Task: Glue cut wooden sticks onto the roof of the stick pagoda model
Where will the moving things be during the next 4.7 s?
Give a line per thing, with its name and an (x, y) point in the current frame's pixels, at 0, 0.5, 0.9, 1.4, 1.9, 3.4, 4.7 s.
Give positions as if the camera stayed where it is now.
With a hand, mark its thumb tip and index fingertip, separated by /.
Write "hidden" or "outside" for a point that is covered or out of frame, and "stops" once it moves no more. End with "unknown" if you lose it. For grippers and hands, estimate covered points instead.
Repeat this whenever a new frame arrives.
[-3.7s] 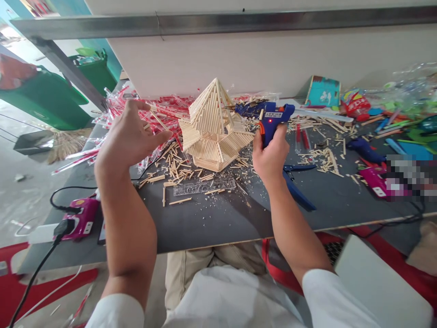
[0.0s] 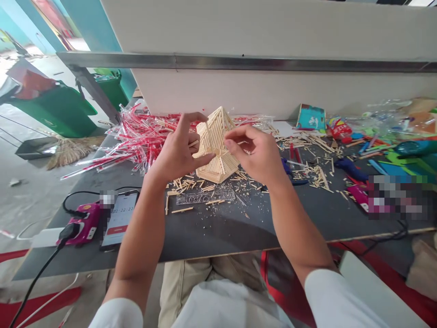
left hand: (210, 155)/(208, 124) (218, 154)/(214, 127) (214, 149)/(213, 132) (213, 149)/(213, 132) (213, 149)/(213, 134) stops
right hand: (229, 142)/(228, 140) (231, 142)/(230, 138) (237, 134)/(234, 134) (233, 135)/(230, 135) (233, 133)/(231, 136) (233, 144)/(224, 118) (232, 149)/(223, 122)

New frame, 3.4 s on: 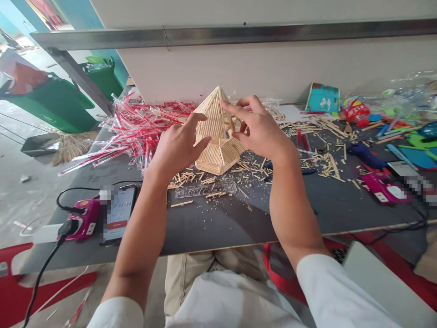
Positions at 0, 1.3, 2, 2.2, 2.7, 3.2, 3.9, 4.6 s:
left hand: (207, 139)/(205, 121) (207, 140)/(205, 122) (204, 139)/(202, 124) (203, 139)/(203, 128) (206, 139)/(204, 130) (206, 140)/(206, 126) (213, 141)/(216, 117) (215, 143)/(220, 118)
right hand: (232, 132)/(219, 100) (230, 138)/(219, 105) (254, 109)/(246, 111) (255, 108)/(255, 108) (228, 122)/(236, 120) (226, 122)/(234, 122) (226, 107)/(225, 106) (227, 108)/(230, 114)

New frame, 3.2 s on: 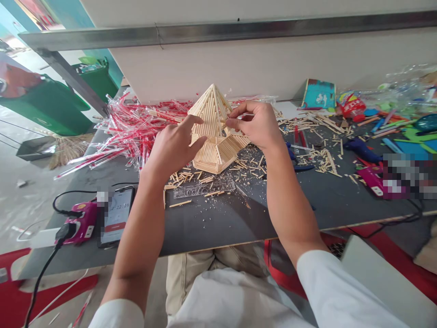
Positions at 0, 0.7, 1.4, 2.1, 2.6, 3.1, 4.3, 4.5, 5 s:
left hand: (202, 139)/(201, 124) (209, 139)/(211, 115) (212, 141)/(215, 116) (212, 142)/(216, 116) (212, 143)/(216, 116) (212, 141)/(216, 117) (213, 140)/(213, 115) (213, 141)/(213, 115) (205, 137)/(205, 117)
right hand: (222, 120)/(230, 120) (221, 105)/(221, 104) (222, 106)/(226, 112) (227, 128)/(227, 121) (226, 130)/(227, 121) (237, 121)/(236, 120) (220, 111)/(217, 106) (221, 111)/(216, 108) (225, 109)/(217, 106)

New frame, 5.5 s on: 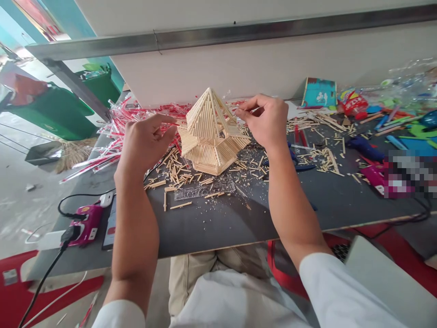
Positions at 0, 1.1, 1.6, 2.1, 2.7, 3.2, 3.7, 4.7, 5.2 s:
cut wooden stick: (218, 119) (218, 119) (218, 119) (213, 127) (213, 127) (213, 127) (213, 130) (212, 126) (212, 126)
left hand: (173, 131)/(175, 124) (184, 137)/(182, 130) (182, 134)/(182, 130) (204, 138)/(208, 123) (207, 141)/(207, 122) (207, 142)/(208, 122) (206, 142)/(209, 123) (198, 139)/(199, 133) (184, 131)/(187, 131)
right hand: (234, 108)/(237, 111) (227, 134)/(226, 126) (232, 128)/(230, 134) (223, 133)/(212, 119) (219, 139)/(204, 110) (221, 119)/(213, 114) (213, 114)/(205, 94) (219, 143)/(209, 131) unknown

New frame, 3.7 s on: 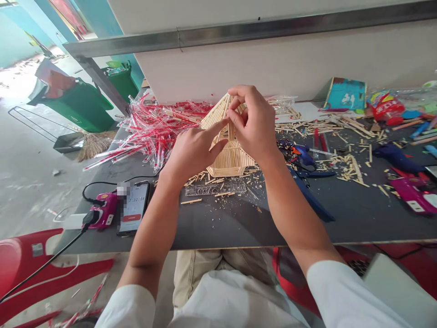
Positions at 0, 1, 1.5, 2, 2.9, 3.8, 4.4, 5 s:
left hand: (223, 141)/(226, 122) (216, 137)/(216, 131) (202, 128)/(204, 128) (202, 122)/(202, 124) (229, 123)/(222, 121) (222, 131)/(216, 132) stops
right hand: (233, 112)/(226, 92) (241, 141)/(230, 129) unknown

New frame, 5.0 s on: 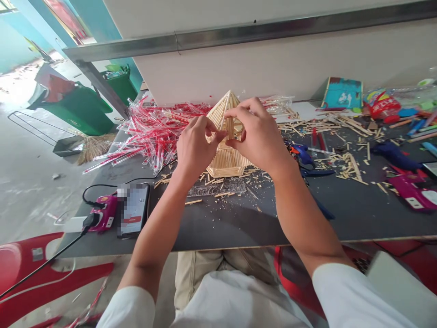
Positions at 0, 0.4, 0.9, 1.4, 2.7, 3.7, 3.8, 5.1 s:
left hand: (221, 133)/(215, 133) (223, 135)/(216, 134) (225, 131)/(216, 134) (224, 133)/(216, 135) (224, 133)/(216, 136) (192, 130)/(188, 131) (193, 134)/(188, 133) (209, 170)/(208, 180)
right hand: (223, 135)/(222, 118) (228, 134)/(225, 117) (231, 134)/(223, 120) (239, 138)/(226, 119) (233, 135)/(225, 120) (229, 191)/(214, 190) (219, 200)/(204, 199) (225, 171)/(222, 174)

